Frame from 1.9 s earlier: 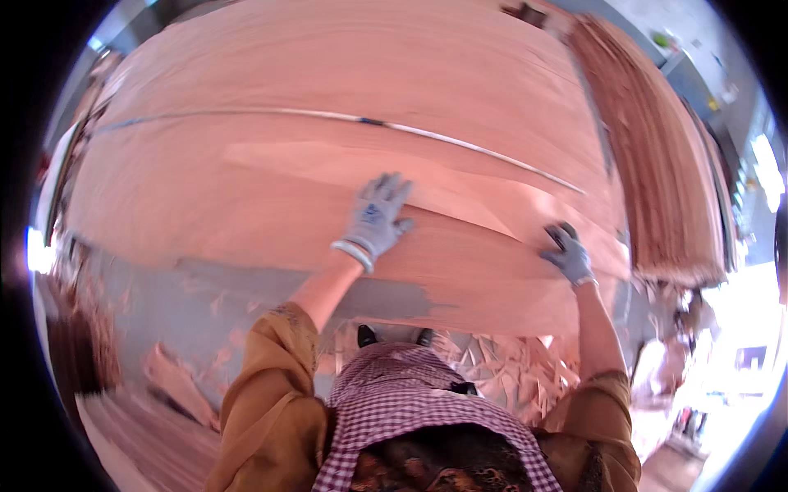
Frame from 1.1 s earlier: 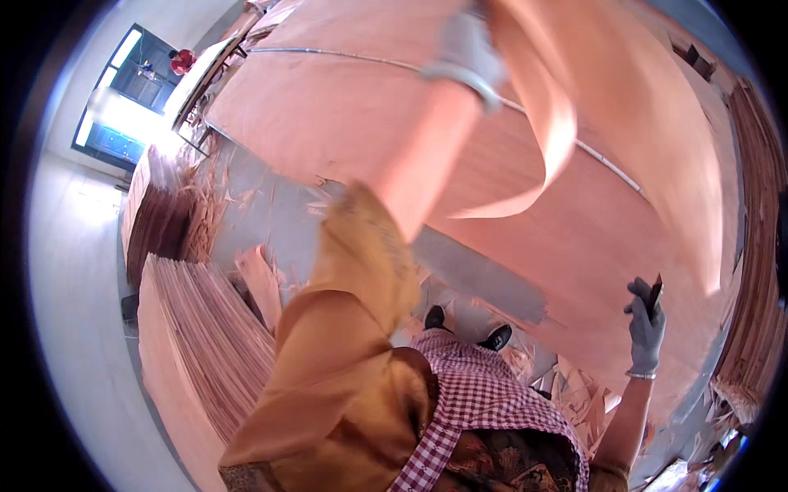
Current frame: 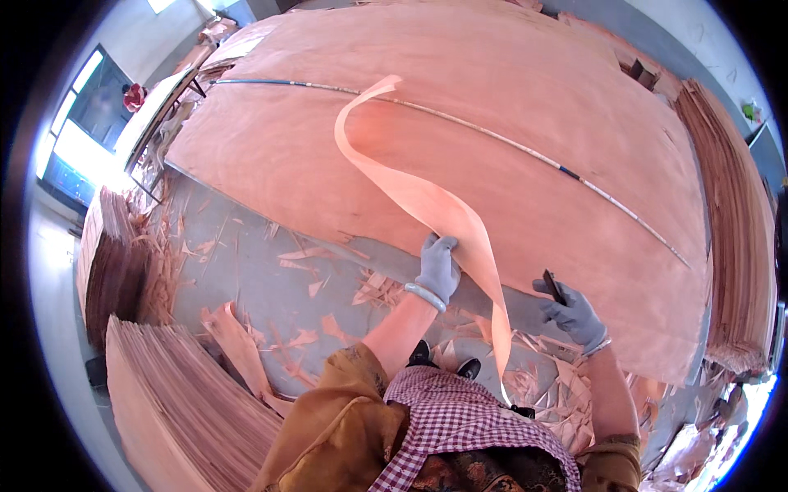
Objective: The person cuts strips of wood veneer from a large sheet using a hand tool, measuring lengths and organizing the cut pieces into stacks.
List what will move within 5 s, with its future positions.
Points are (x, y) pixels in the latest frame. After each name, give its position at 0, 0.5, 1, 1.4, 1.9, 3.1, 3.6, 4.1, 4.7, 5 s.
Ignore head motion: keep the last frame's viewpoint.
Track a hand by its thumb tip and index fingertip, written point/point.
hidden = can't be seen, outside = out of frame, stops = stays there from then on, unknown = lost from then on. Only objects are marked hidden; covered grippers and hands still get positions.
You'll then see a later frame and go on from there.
long wood veneer strip: (431, 207) (345, 121) (507, 276) (483, 255) (492, 246) (477, 274) (490, 284) (414, 258) (490, 275) (508, 302)
black utility knife: (555, 289) (584, 295) (563, 361) (528, 275) (528, 281) (520, 322) (518, 331) (563, 325) (554, 311) (630, 332)
left hand: (454, 240)/(454, 227) (344, 70)/(343, 42) (460, 268)/(488, 258) (424, 246)/(450, 234) (377, 222)/(398, 203) (310, 216)/(309, 225) (293, 216)/(297, 221) (300, 211)/(298, 215) (296, 225)/(289, 223) (339, 246)/(335, 232)
right hand: (548, 304)/(539, 286) (575, 307)/(564, 304) (555, 374)/(548, 367) (539, 284)/(532, 261) (543, 293)/(544, 287) (527, 331)/(535, 320) (519, 338)/(528, 332) (556, 332)/(563, 318) (552, 323)/(558, 311) (622, 344)/(620, 339)

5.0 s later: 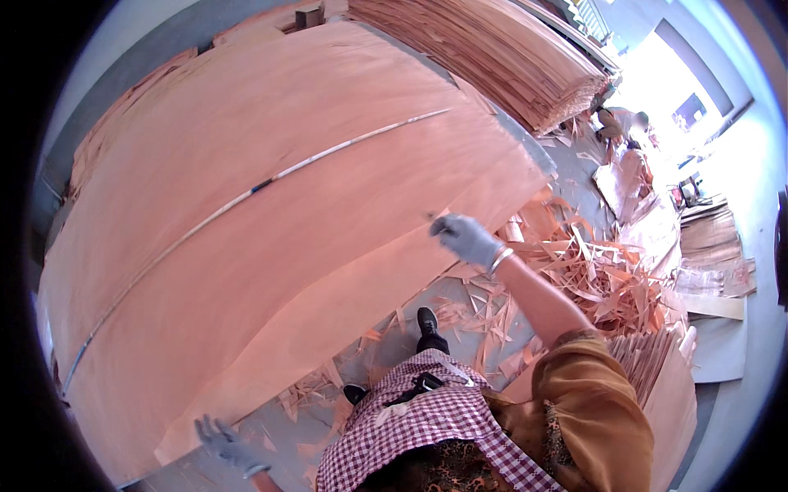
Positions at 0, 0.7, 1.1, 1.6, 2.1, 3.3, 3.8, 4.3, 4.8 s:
long wood veneer strip: (339, 314) (371, 284) (380, 273) (374, 270) (302, 334) (231, 378) (226, 386) (231, 392) (239, 386)
black utility knife: (436, 221) (491, 114) (495, 106) (488, 121) (412, 263) (334, 302) (278, 325) (195, 414) (211, 379)
left hand: (215, 423)/(204, 418) (385, 314)/(363, 293) (387, 303)/(366, 283) (388, 305)/(366, 287) (266, 448)/(255, 447) (189, 448)/(187, 443) (209, 430)/(199, 429) (209, 422)/(182, 430) (204, 420)/(179, 429)
right hand: (440, 236)/(436, 234) (488, 119)/(487, 100) (491, 120)/(489, 111) (488, 133)/(482, 130) (409, 266)/(393, 265) (338, 311)/(319, 303) (284, 327)/(278, 321) (200, 410)/(202, 399) (218, 375)/(217, 364)

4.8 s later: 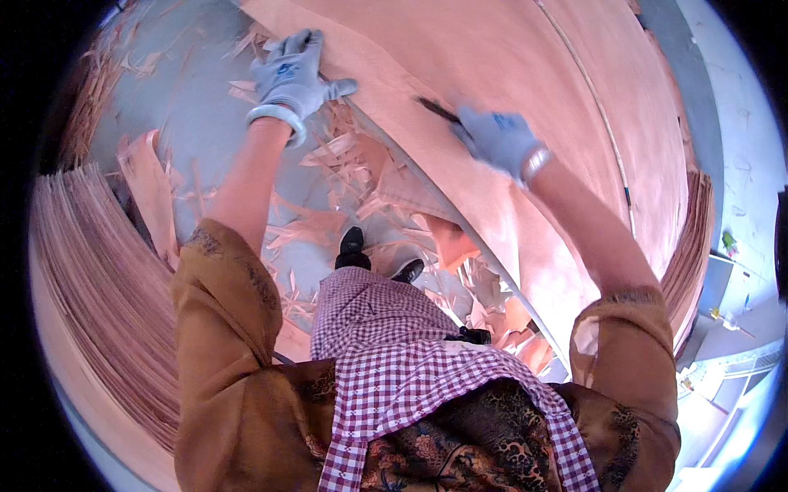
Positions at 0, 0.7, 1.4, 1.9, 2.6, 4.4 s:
long wood veneer strip: (431, 154) (485, 217) (511, 250) (514, 256) (513, 259) (497, 247)
black utility knife: (440, 111) (543, 228) (572, 287) (573, 318) (551, 361) (531, 390)
left hand: (349, 83)/(314, 32) (499, 216)/(481, 162) (553, 325)/(570, 301) (555, 329)/(573, 312) (555, 336)/(568, 324) (553, 335)/(568, 326)
right hand: (457, 130)/(465, 125) (552, 249)/(555, 245) (577, 305)/(577, 303) (572, 334)/(573, 334) (548, 375)/(551, 375) (529, 400)/(521, 389)

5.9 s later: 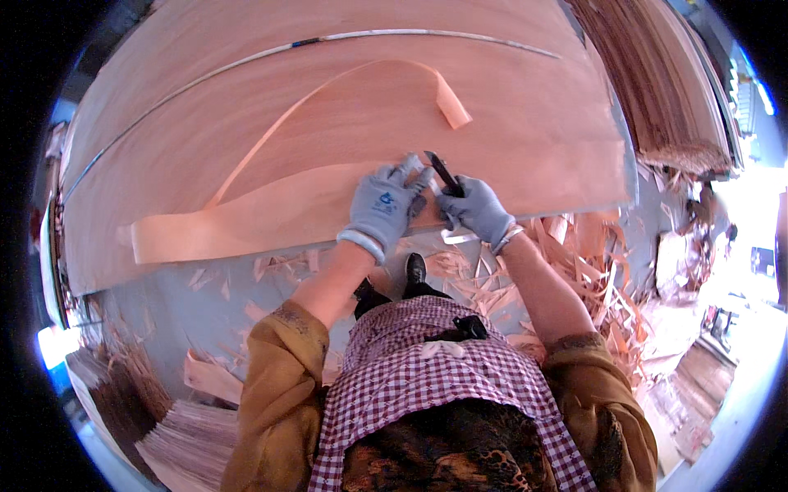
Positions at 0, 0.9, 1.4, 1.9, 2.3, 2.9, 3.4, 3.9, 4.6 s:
long wood veneer strip: (314, 207) (311, 211) (311, 211) (267, 225) (278, 225) (247, 233) (197, 241) stops
black utility knife: (445, 175) (490, 190) (495, 218) (298, 158) (310, 179) (313, 193) (354, 179) (362, 176) (368, 177)
thin curled veneer offcut: (277, 123) (277, 123) (277, 123) (277, 123) (277, 123) (94, 250) (99, 254) (135, 309) hidden
white tape strip: (451, 234) (469, 229) (479, 227) (328, 214) (325, 222) (305, 213) (348, 200) (351, 174) (360, 181)
left hand: (417, 203)/(423, 174) (486, 240)/(489, 215) (480, 238)/(487, 214) (279, 206)/(269, 176) (306, 210)/(301, 180) (165, 234)/(153, 224) (116, 268)/(116, 270) (99, 358)/(102, 363) (143, 285)/(134, 272)
right hand: (437, 199)/(447, 204) (494, 204)/(503, 197) (492, 238)/(490, 233) (296, 178)/(303, 175) (305, 204)/(315, 206) (309, 215)/(314, 215) (350, 198)/(355, 200) (358, 192)/(366, 196) (366, 195)/(373, 200)

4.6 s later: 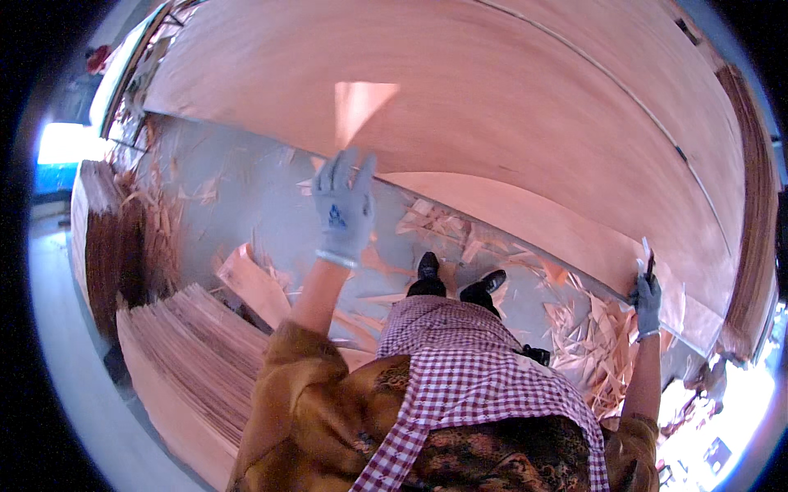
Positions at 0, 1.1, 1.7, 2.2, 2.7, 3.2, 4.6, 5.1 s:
black utility knife: (650, 267) (628, 264) (551, 184) (536, 218) (426, 153) (430, 155) (426, 145) (427, 166)
white tape strip: (642, 263) (613, 267) (523, 248) (516, 229) (416, 165) (413, 173) (405, 159) (422, 195)
left hand: (369, 188)/(368, 161) (488, 236)/(488, 209) (522, 222)/(531, 197) (515, 217)/(528, 191) (396, 208)/(394, 185) (371, 185)/(370, 168) (418, 216)/(412, 188) (414, 208)/(413, 182)
right hand: (641, 276)/(641, 281) (617, 268)/(614, 275) (540, 202)/(546, 203) (524, 236)/(522, 238) (424, 177)/(426, 174) (425, 179)/(425, 176) (419, 168)/(424, 162) (425, 190)/(440, 177)

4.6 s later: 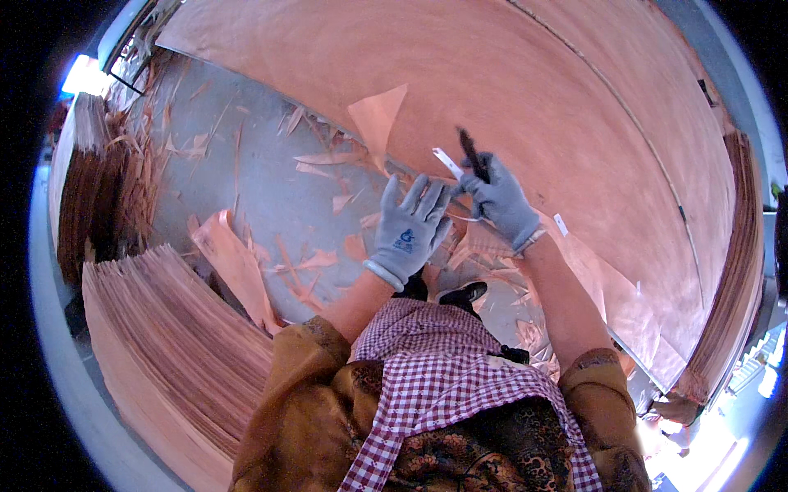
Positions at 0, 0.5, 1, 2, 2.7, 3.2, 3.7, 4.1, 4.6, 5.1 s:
long wood veneer strip: (554, 244) (554, 244) (554, 244) (554, 244) (554, 244) (554, 244) (554, 244) (595, 290) (607, 261) (614, 220)
black utility knife: (473, 155) (462, 174) (545, 245) (639, 297) (625, 313) (642, 343) (638, 370) (626, 343) (648, 359) (660, 317)
white tape strip: (448, 164) (452, 202) (529, 237) (637, 292) hidden hidden hidden hidden hidden hidden
large wood veneer sheet: (554, 80) (554, 80) (554, 80) (554, 80) (554, 80) (554, 80) (554, 80) (630, 157) (623, 153) (609, 124)
left hand: (446, 222)/(447, 194) (442, 213)/(446, 187) (422, 197)/(441, 170) (577, 268)/(594, 255) (625, 304)/(634, 298) (641, 352)/(651, 350) (616, 361)/(627, 354) (581, 314)/(595, 298) (645, 243)/(633, 253) (642, 201)/(642, 194)
right hand: (462, 176)/(464, 170) (456, 197)/(471, 188) (535, 254)/(531, 257) (633, 301)/(628, 303) (623, 319)/(618, 321) (635, 345)/(632, 347) (633, 373)/(633, 369) (625, 355)/(629, 347) (648, 366)/(654, 356) (657, 326)/(668, 312)

